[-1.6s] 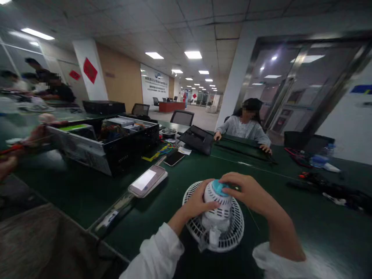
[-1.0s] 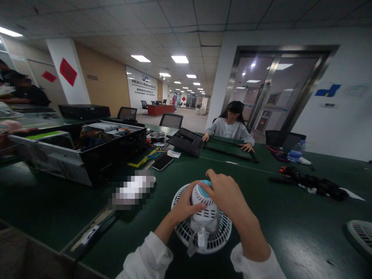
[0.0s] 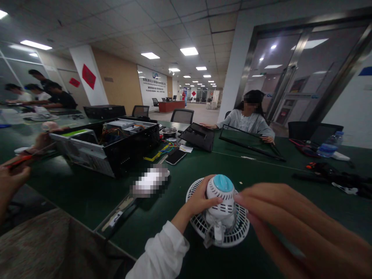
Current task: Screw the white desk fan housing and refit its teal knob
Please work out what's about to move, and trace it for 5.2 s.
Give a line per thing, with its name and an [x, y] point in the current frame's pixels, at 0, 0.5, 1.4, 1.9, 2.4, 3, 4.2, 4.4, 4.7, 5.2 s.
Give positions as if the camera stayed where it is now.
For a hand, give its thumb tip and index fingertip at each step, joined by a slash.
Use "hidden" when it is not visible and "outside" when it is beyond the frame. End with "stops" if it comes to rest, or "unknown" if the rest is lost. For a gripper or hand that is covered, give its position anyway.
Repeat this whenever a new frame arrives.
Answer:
left hand: [223, 200]/[219, 177] [215, 187]/[216, 177] [208, 180]/[213, 177] [217, 191]/[218, 177] stops
right hand: [251, 224]/[227, 209] [227, 181]/[215, 178] [227, 185]/[215, 180] [223, 184]/[218, 181] [218, 175]/[218, 173] [227, 180]/[214, 177] [229, 182]/[217, 178] [222, 183]/[218, 181] [218, 176]/[219, 175] [227, 186]/[214, 183]

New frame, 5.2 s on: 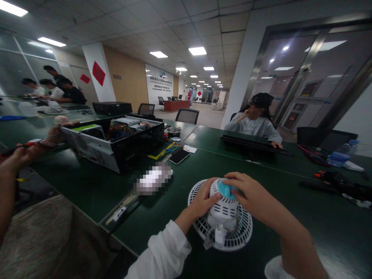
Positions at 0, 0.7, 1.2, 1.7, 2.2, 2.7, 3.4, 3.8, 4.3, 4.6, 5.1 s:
left hand: [222, 194]/[222, 180] [221, 193]/[222, 179] [221, 193]/[222, 180] [221, 192]/[221, 180] [221, 193]/[222, 180] [221, 193]/[222, 179] [215, 187]/[218, 176] [181, 171]/[173, 167] [210, 182]/[214, 183] [210, 182]/[214, 184] [209, 182]/[212, 181]
right hand: [231, 189]/[218, 185] [225, 183]/[224, 185] [226, 184]/[224, 186] [224, 182]/[223, 184] [224, 181]/[224, 184] [224, 181]/[223, 179] stops

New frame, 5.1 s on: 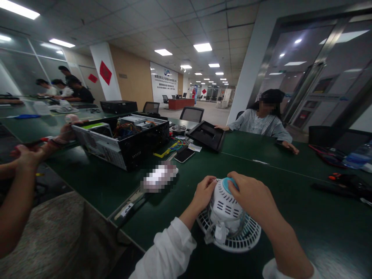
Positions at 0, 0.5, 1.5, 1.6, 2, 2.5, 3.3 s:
left hand: [215, 182]/[218, 181] [203, 176]/[188, 169] [206, 186]/[193, 171] [203, 182]/[186, 170] [207, 184]/[195, 173] [209, 186]/[202, 176] [209, 185]/[203, 176]

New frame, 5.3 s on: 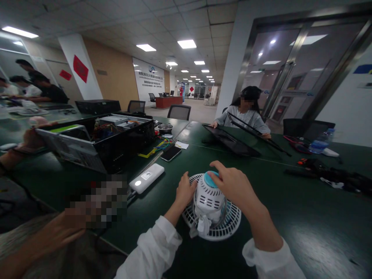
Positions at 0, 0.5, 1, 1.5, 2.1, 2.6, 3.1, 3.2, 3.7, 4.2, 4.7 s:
right hand: [211, 173]/[210, 167] [211, 174]/[208, 175] [219, 180]/[208, 177] [211, 175]/[210, 172] [214, 174]/[209, 172] [218, 180]/[208, 176] [211, 175]/[209, 172] [210, 174]/[208, 171] [217, 181]/[207, 179] [210, 173]/[209, 166] [217, 181]/[206, 180]

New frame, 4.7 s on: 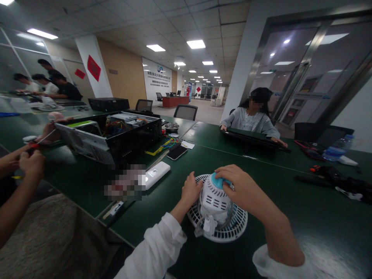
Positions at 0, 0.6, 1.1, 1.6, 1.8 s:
teal fan knob: [219, 181] [219, 181] [220, 177] [284, 210] [293, 220]
left hand: [200, 181]/[195, 172] [201, 181]/[194, 173] [197, 181]/[194, 184] [204, 187]/[196, 185] [203, 188]/[198, 185]
right hand: [225, 182]/[213, 180] [227, 179]/[216, 179] [222, 174]/[221, 176] [287, 205]/[286, 210] [294, 219]/[297, 221]

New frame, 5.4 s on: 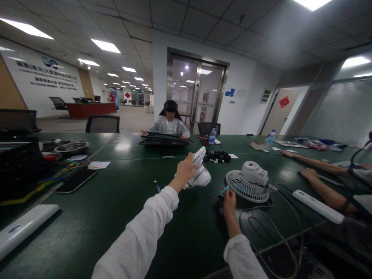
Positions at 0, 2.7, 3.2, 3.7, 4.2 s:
white desk fan: [196, 170] [110, 222] stops
teal fan knob: [225, 190] [159, 201] stops
left hand: [198, 165]/[193, 158] outside [113, 210]/[116, 185] stops
right hand: [221, 188]/[223, 185] [139, 191]/[145, 189] [111, 195]/[110, 196] [111, 201]/[106, 203] [112, 200]/[108, 203]

